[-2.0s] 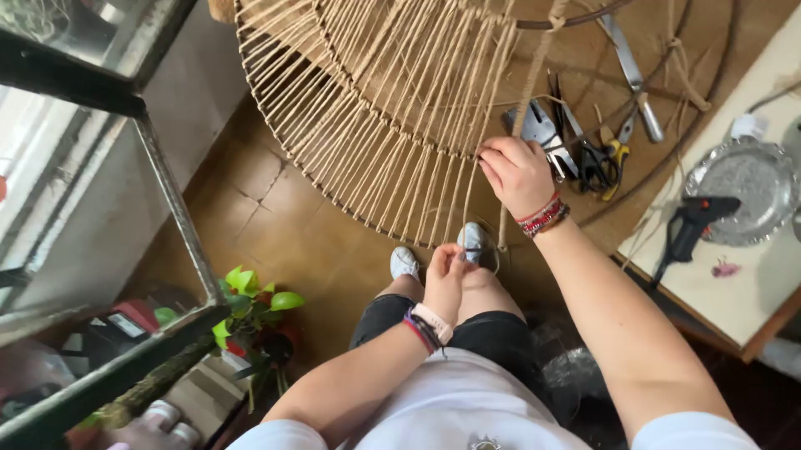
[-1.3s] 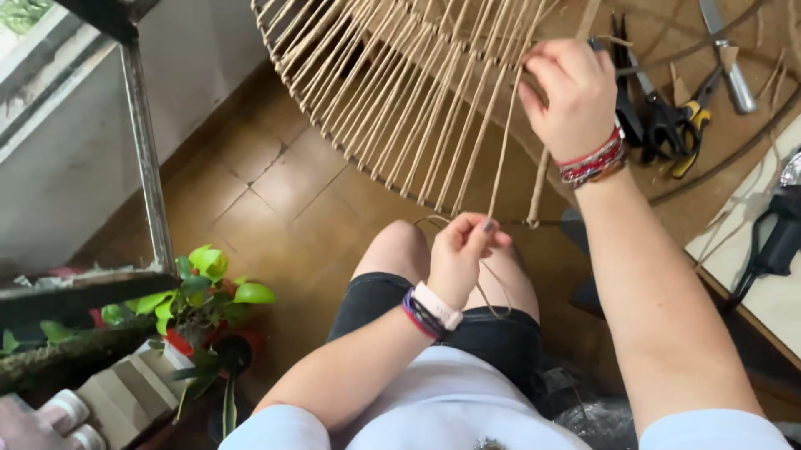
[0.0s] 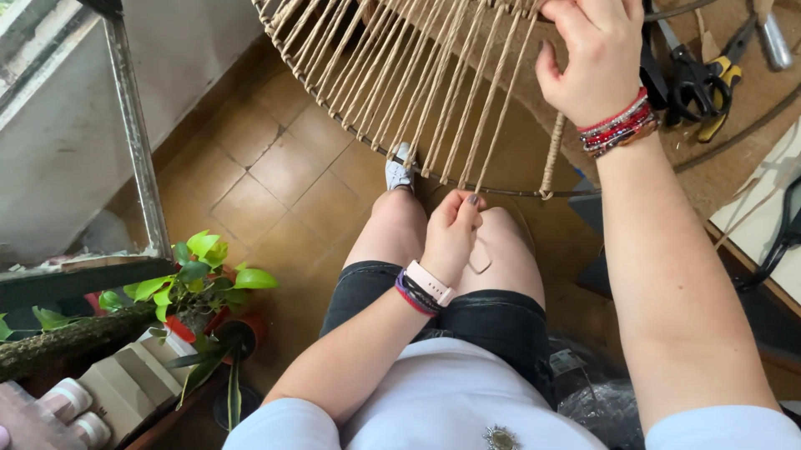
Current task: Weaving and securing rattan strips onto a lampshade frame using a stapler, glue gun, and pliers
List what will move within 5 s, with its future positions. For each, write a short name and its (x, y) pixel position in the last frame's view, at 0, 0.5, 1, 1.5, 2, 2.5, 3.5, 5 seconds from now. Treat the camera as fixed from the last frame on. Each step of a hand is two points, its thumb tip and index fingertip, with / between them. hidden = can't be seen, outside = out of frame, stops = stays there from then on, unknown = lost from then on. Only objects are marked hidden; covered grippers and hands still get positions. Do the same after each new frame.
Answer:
tan rattan weaving strip: (483, 175) (487, 175) (515, 151) (512, 286) (537, 175) (518, 188) (479, 209) (536, 89)
left hand: (472, 197)/(481, 207) (476, 199)/(483, 201) (533, 123)/(530, 130) (473, 228)/(500, 233) (490, 252)/(467, 257) (484, 251)/(460, 251) (465, 231)/(480, 243) (549, 49)/(539, 58)
right hand: (549, 41)/(545, 17) (573, 47)/outside (507, 172)/(498, 173) (500, 322)/(481, 330) (517, 284)/(510, 245) (548, 285)/(528, 234) (515, 297)/(497, 276) (518, 102)/(508, 96)

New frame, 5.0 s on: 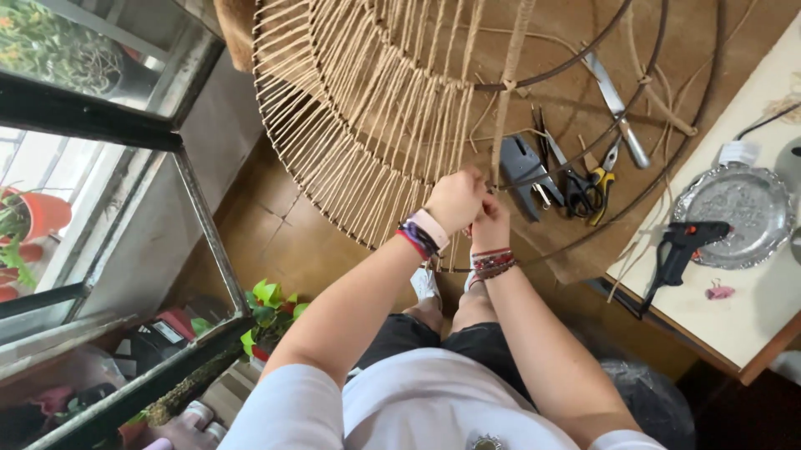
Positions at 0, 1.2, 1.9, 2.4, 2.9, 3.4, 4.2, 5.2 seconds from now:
tan rattan weaving strip: (482, 200) (497, 243) (484, 307) (385, 300) (489, 186) (504, 71) (519, 174) (527, 216)
left hand: (482, 184)/(479, 183) (460, 292)/(447, 264) (452, 280)/(454, 237) (460, 267)/(468, 235) (498, 222)/(483, 200) (494, 117)/(491, 99) (494, 236)/(488, 249) (466, 247)/(449, 230)
right hand: (474, 202)/(465, 202) (519, 277)/(493, 264) (509, 309)/(508, 313) (520, 287)/(523, 295) (472, 175)/(461, 180) (505, 65)/(509, 66) (602, 115)/(510, 137) (494, 292)/(479, 253)

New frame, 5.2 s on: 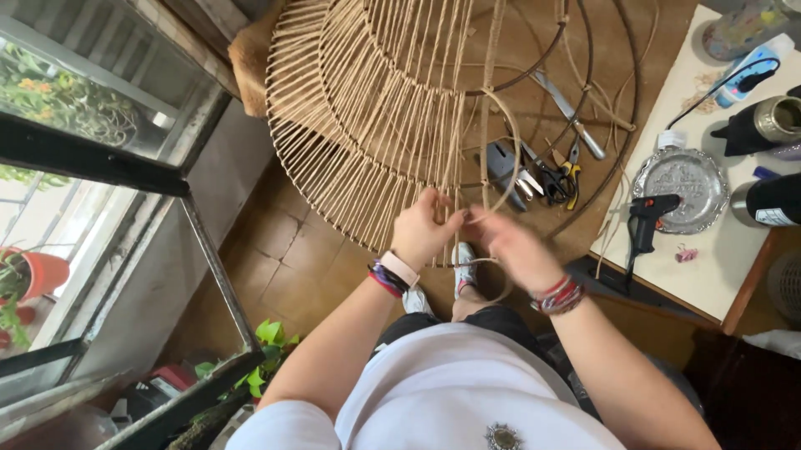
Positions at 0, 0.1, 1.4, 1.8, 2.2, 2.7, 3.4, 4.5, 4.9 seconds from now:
tan rattan weaving strip: (511, 181) (530, 148) (479, 92) (493, 35) (488, 26) (570, 38) (467, 127) (536, 50) (480, 145)
left hand: (466, 215)/(450, 207) (456, 221)/(436, 181) (495, 174)/(473, 150) outside outside (513, 44)/(500, 63) (476, 138)/(484, 136) (459, 126)/(475, 132) (473, 145)/(453, 143)
right hand: (495, 248)/(478, 217) (515, 203)/(501, 192) (496, 90)/(461, 71) outside outside (539, 65)/(530, 63) (474, 208)/(472, 208) (484, 114)/(480, 114) (519, 111)/(485, 104)

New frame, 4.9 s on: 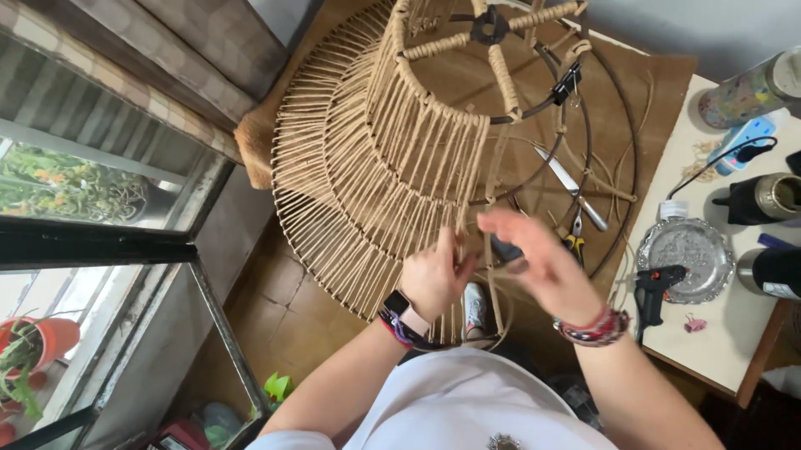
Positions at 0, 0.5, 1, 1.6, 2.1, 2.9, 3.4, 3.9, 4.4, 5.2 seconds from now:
tan rattan weaving strip: (482, 256) (596, 208) (493, 161) (498, 140) (504, 196) (479, 236) (478, 259) (435, 198) (472, 212) (489, 173)
left hand: (475, 255)/(455, 253) (462, 252)/(478, 203) (483, 184)/(478, 172) (498, 78)/(500, 94) (494, 249)/(489, 251) (478, 239)/(465, 232) (479, 245)/(461, 234) (407, 233)/(427, 260) (474, 224)/(482, 248) (463, 280)/(464, 235)
right hand: (520, 260)/(485, 238) (539, 226)/(517, 207) (477, 137)/(477, 122) (489, 126)/(490, 112) (532, 224)/(556, 174) (496, 255)/(486, 225) (504, 267)/(499, 209) (488, 168)/(492, 115) (489, 227)/(471, 228) (467, 209)/(473, 200)

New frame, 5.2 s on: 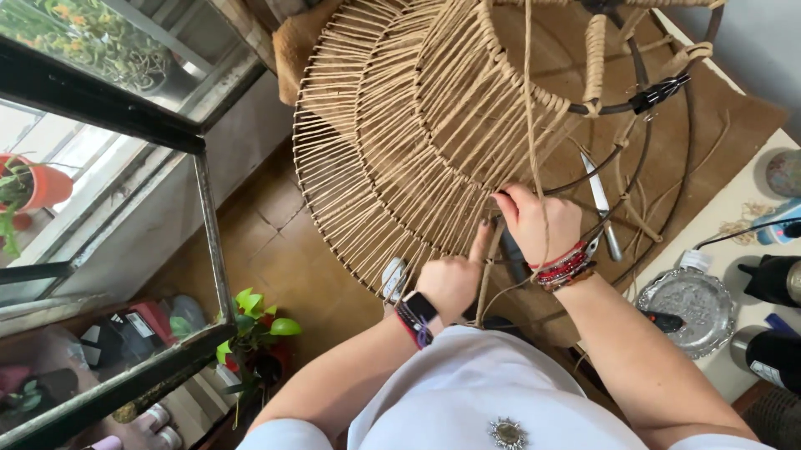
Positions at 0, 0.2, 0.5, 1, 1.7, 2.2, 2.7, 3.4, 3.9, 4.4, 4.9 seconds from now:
woven wire lampshade frame: (494, 131) (494, 131) (494, 131) (494, 131) (494, 131) (494, 131) (494, 131) (493, 134) (522, 133) (516, 126) (507, 165)
tan rattan weaving strip: (534, 169) (528, 166) (504, 216) (428, 244) (498, 280) (537, 250) (499, 274) (480, 243) (510, 267) (457, 225) (504, 295)
left hand: (466, 268)/(484, 224) (496, 244)/(493, 225) (507, 238)/(500, 237) (463, 282)/(459, 266) (481, 249)/(494, 269) (485, 274)/(479, 269) (467, 245)/(478, 250) (472, 255)/(463, 278) (505, 255)/(508, 275) (453, 228)/(440, 245) (447, 233)/(450, 236)
right hand: (497, 198)/(506, 192) (498, 199)/(507, 194) (500, 219)/(509, 185) (531, 198)/(509, 197) (515, 315)/(505, 294) (533, 296)/(508, 276) (538, 213)/(547, 178) (524, 152)/(516, 167) (577, 156)/(565, 162) (539, 140)/(525, 145) (575, 205)/(582, 196)

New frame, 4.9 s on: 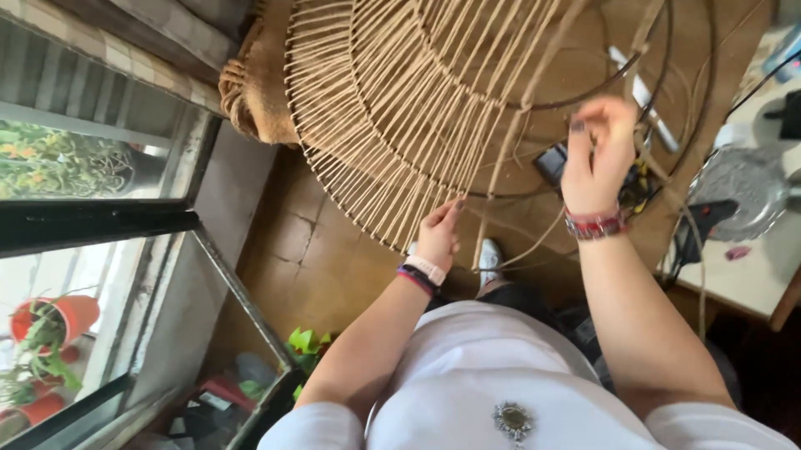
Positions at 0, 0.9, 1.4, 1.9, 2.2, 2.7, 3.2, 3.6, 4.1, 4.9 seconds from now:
tan rattan weaving strip: (544, 238) (538, 268) (449, 231) (518, 248) (559, 300) (520, 356) (557, 292) (469, 244) (516, 322) (495, 306)
left hand: (461, 200)/(465, 201) (484, 205)/(490, 228) (426, 263)/(420, 269) (473, 197)/(499, 205) (475, 224)/(488, 226) (453, 276)/(457, 276) (454, 273)/(454, 271) (473, 231)/(463, 234) (453, 285)/(462, 288) (468, 228)/(464, 234)
right hand: (584, 118)/(588, 106) (484, 220)/(481, 200) (504, 190)/(490, 176) (488, 292)/(475, 298) (661, 297)/(634, 304) (532, 320)/(544, 317) (487, 284)/(478, 279) (467, 258)/(465, 256) (500, 344)/(489, 343) (492, 246)/(487, 255)

